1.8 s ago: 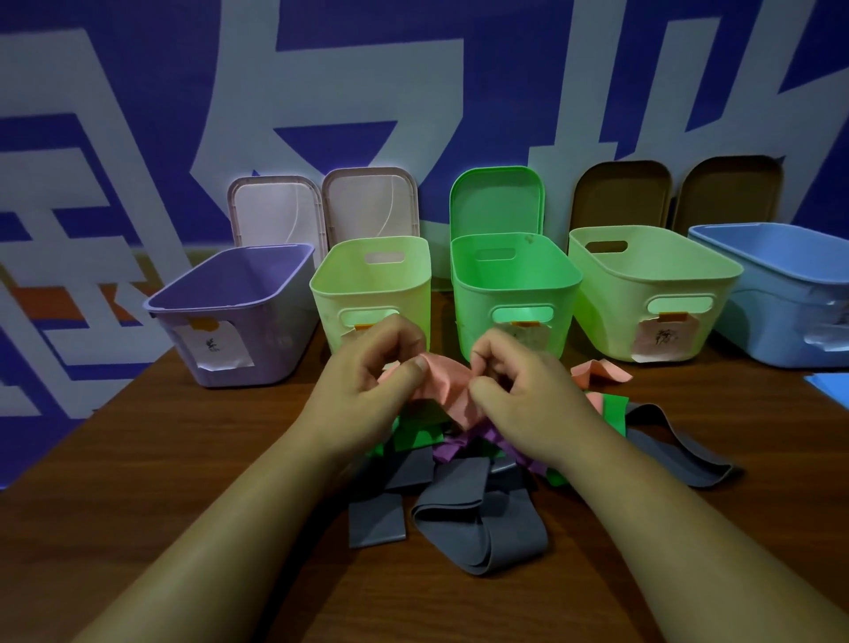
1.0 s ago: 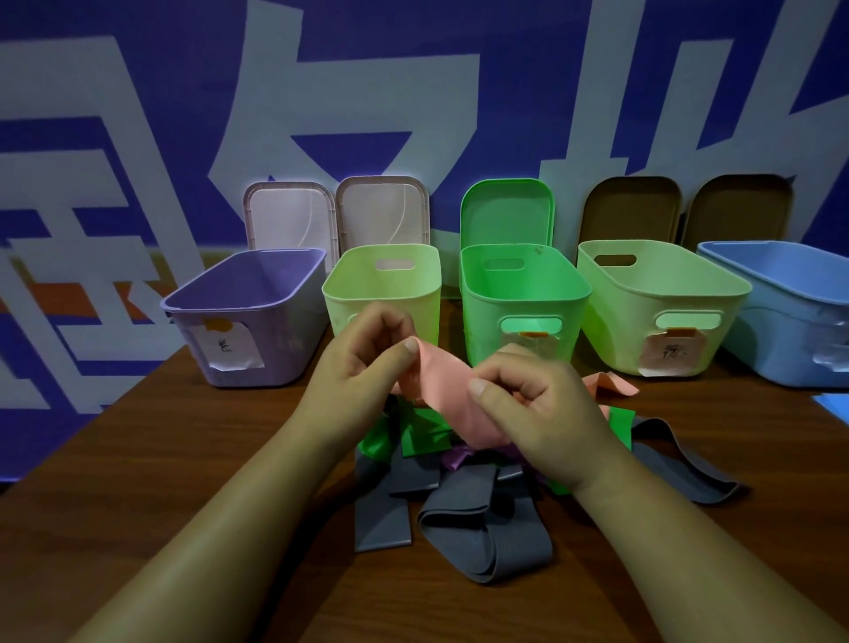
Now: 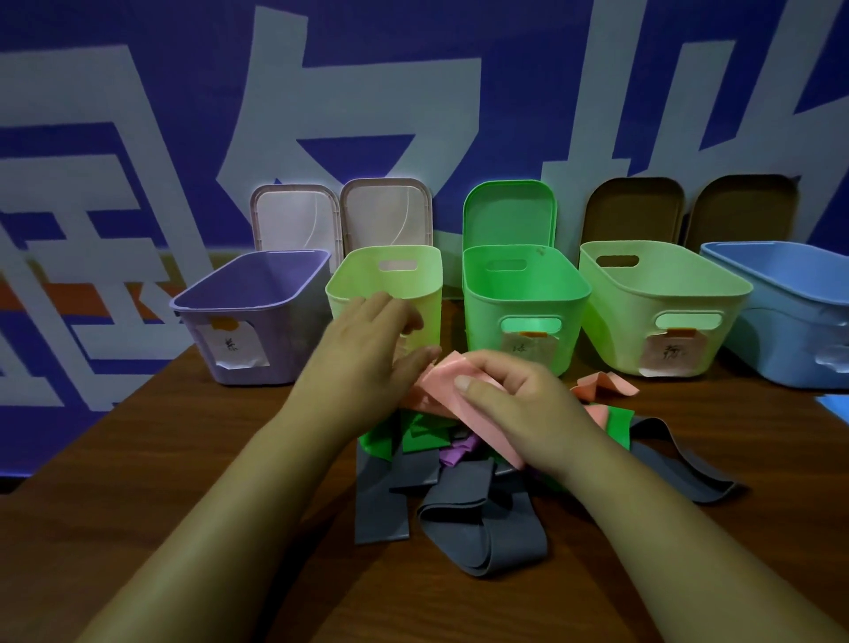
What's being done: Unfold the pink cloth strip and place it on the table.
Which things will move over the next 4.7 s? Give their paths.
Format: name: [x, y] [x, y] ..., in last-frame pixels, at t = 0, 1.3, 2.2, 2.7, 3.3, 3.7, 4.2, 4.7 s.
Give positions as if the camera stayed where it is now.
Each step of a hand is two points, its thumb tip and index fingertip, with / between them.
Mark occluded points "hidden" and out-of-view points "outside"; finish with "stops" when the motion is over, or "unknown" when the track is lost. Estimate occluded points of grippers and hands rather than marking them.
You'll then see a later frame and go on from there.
pink cloth strip: [464, 402] [508, 250] [474, 253] [489, 250] [513, 237] [504, 225] [497, 219] [514, 208]
left hand: [437, 345]/[423, 332] [523, 46]/[529, 60] [419, 87]/[433, 71] [464, 68]/[470, 68] [506, 39]/[508, 44] [498, 17]/[506, 26] outside/[493, 6] outside
right hand: [459, 380]/[438, 369] [516, 320]/[508, 312] [503, 340]/[499, 340] [510, 342]/[515, 326] [518, 340]/[512, 339] [504, 342]/[497, 335] [494, 351]/[494, 346] [505, 347]/[511, 336]

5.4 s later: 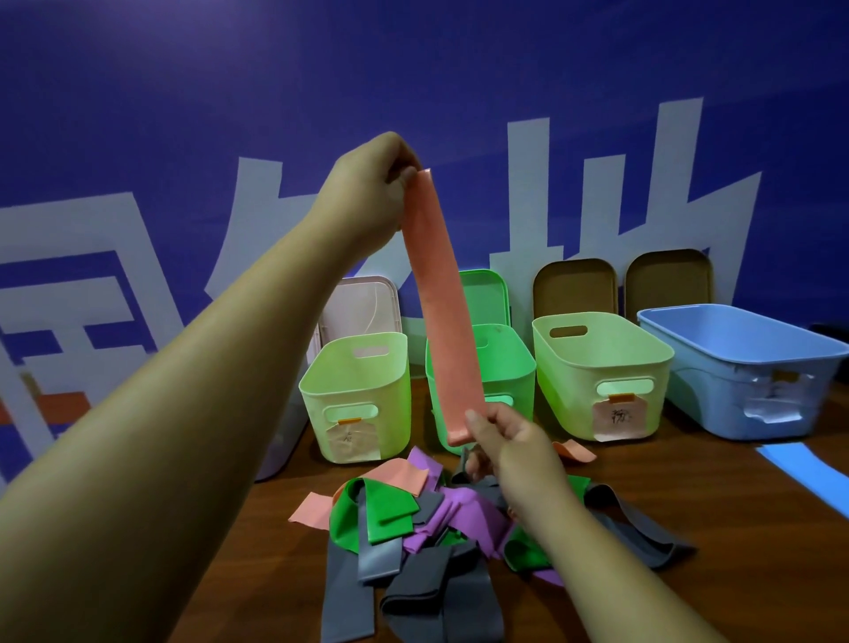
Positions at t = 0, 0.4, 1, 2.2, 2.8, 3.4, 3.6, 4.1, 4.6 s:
pink cloth strip: [446, 308] [440, 324] [637, 403] [753, 585] [760, 587] [780, 594] stops
pink cloth strip: [573, 452] [573, 452] [573, 452] [573, 452] [567, 468] [562, 483] [540, 475] [514, 470] [507, 475]
left hand: [403, 164]/[413, 166] [401, 187]/[409, 187] [562, 259]/[564, 254] [643, 449]/[634, 419] [650, 453]/[641, 448] [537, 467]/[535, 457] [530, 443]/[530, 442] [498, 465]/[505, 455] [500, 475]/[502, 460]
right hand: [470, 415]/[461, 419] [470, 421]/[468, 433] [716, 523]/[720, 509] outside outside [593, 461]/[588, 476] [548, 442]/[554, 478] [519, 449]/[511, 482] [518, 466]/[507, 489]

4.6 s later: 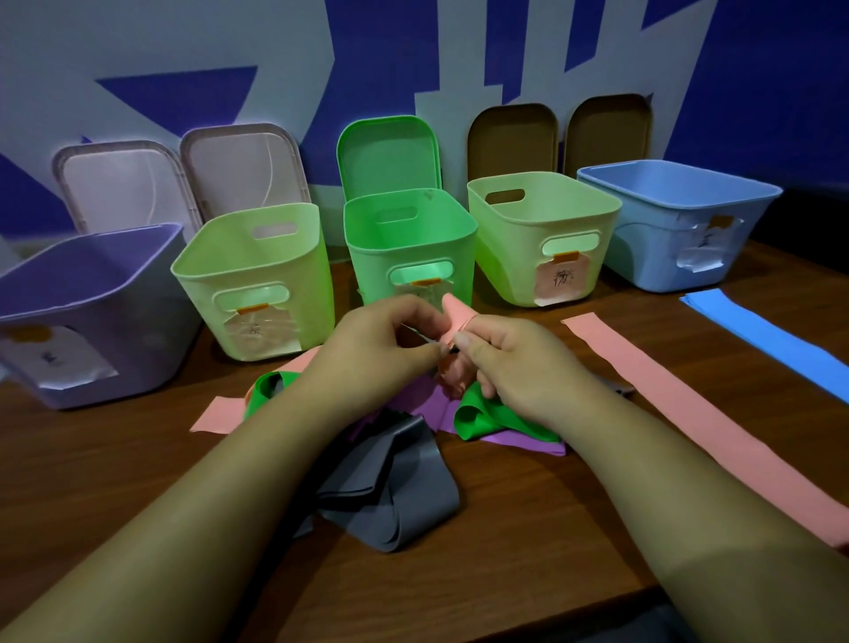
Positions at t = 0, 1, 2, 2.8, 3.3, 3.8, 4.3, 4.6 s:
pink cloth strip: [456, 342] [419, 311] [451, 347] [447, 339] [446, 283] [465, 226] [458, 202] [456, 191]
left hand: [445, 347]/[447, 330] [333, 250]/[332, 250] [425, 317]/[455, 320] [429, 307]/[448, 307] [443, 189]/[461, 180] [453, 23]/[480, 27] outside outside
right hand: [463, 336]/[453, 360] [515, 325]/[517, 358] [523, 299]/[513, 334] [523, 311]/[513, 341] [488, 309]/[486, 321] [461, 312]/[458, 298] [469, 332]/[452, 319] [476, 325]/[463, 316]

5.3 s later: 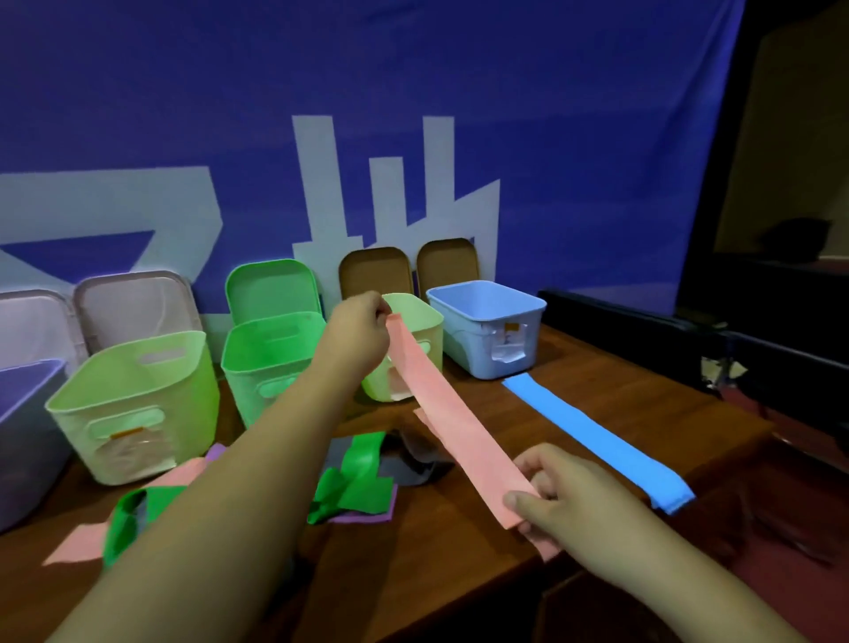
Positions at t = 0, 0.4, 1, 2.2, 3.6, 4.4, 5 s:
pink cloth strip: [454, 419] [491, 469] [495, 479] [495, 479] [473, 454] stops
pink cloth strip: [172, 477] [172, 477] [172, 477] [172, 477] [196, 475] [191, 473] [193, 444]
left hand: [378, 315]/[386, 313] [417, 375]/[429, 376] [422, 392]/[430, 391] [419, 406]/[415, 388] [182, 476]/[187, 468] [184, 468]/[185, 468] [178, 438]/[174, 447]
right hand: [507, 495]/[510, 475] [548, 524]/[548, 500] [556, 521]/[548, 501] [565, 509]/[564, 509] [220, 471]/[228, 475] [223, 475]/[219, 470] [183, 454]/[227, 475]

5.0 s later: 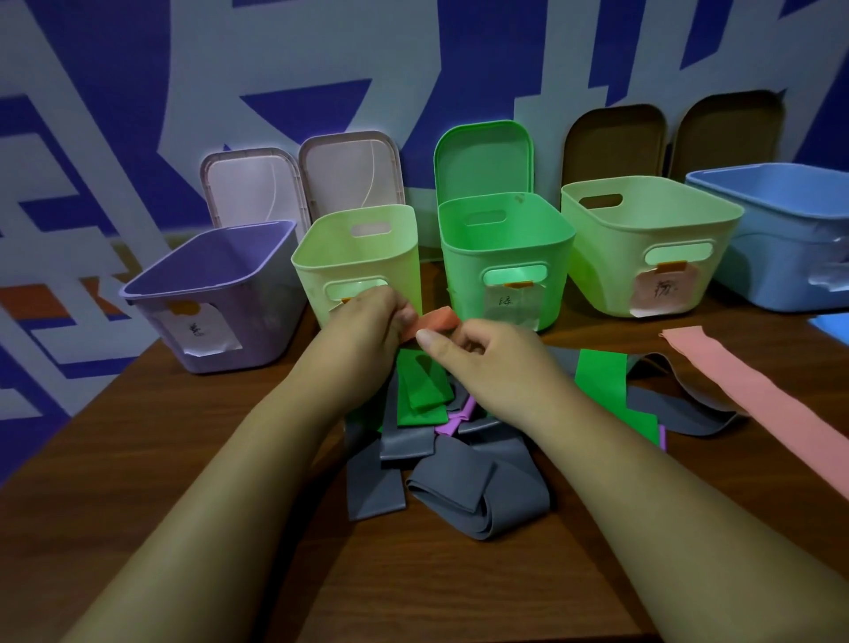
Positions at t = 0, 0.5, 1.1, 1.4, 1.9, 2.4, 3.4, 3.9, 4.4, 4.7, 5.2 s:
pink cloth strip: [431, 323] [427, 320] [412, 290] [445, 182] [460, 206] [475, 263] [502, 290] [560, 250] [604, 203] [661, 110] [627, 103]
left hand: [408, 313]/[404, 323] [408, 292]/[418, 297] [400, 248]/[421, 216] [439, 154]/[446, 88] [442, 196]/[439, 225] [444, 259]/[432, 290] [525, 184]/[508, 124] [558, 132]/[582, 112] [594, 20]/[620, 4] outside outside
right hand: [423, 332]/[454, 364] [449, 333]/[478, 362] [493, 284]/[491, 308] [535, 179]/[540, 209] [574, 129]/[553, 163] [586, 211]/[556, 224] [555, 181]/[552, 224] [588, 117]/[549, 169] [624, 113]/[590, 145] [616, 138]/[588, 138] [563, 288]/[543, 277]

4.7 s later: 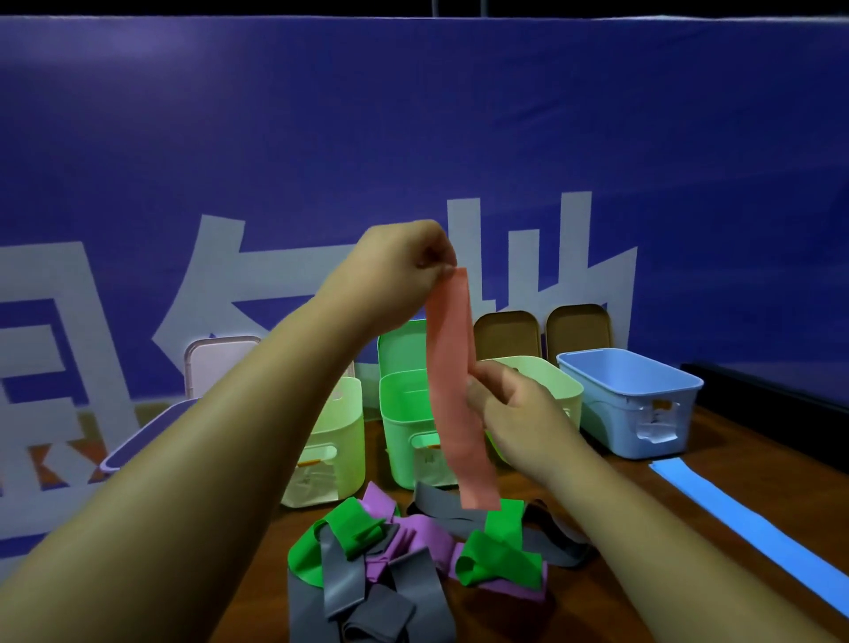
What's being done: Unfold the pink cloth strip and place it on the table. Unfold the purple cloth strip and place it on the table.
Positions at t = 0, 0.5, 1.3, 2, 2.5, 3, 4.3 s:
pink cloth strip: [458, 387] [451, 375] [595, 465] [670, 575] [660, 578] [661, 580] [638, 561]
left hand: [443, 264]/[449, 262] [428, 234]/[434, 236] [515, 351]/[515, 354] [572, 463]/[571, 463] [567, 476]/[559, 461] [565, 458]/[554, 453] [378, 508]/[377, 501]
right hand: [464, 374]/[452, 372] [454, 455]/[442, 447] [659, 539]/[655, 533] outside/[751, 623] outside/[738, 615] [737, 642]/[745, 619] [425, 500]/[428, 511]

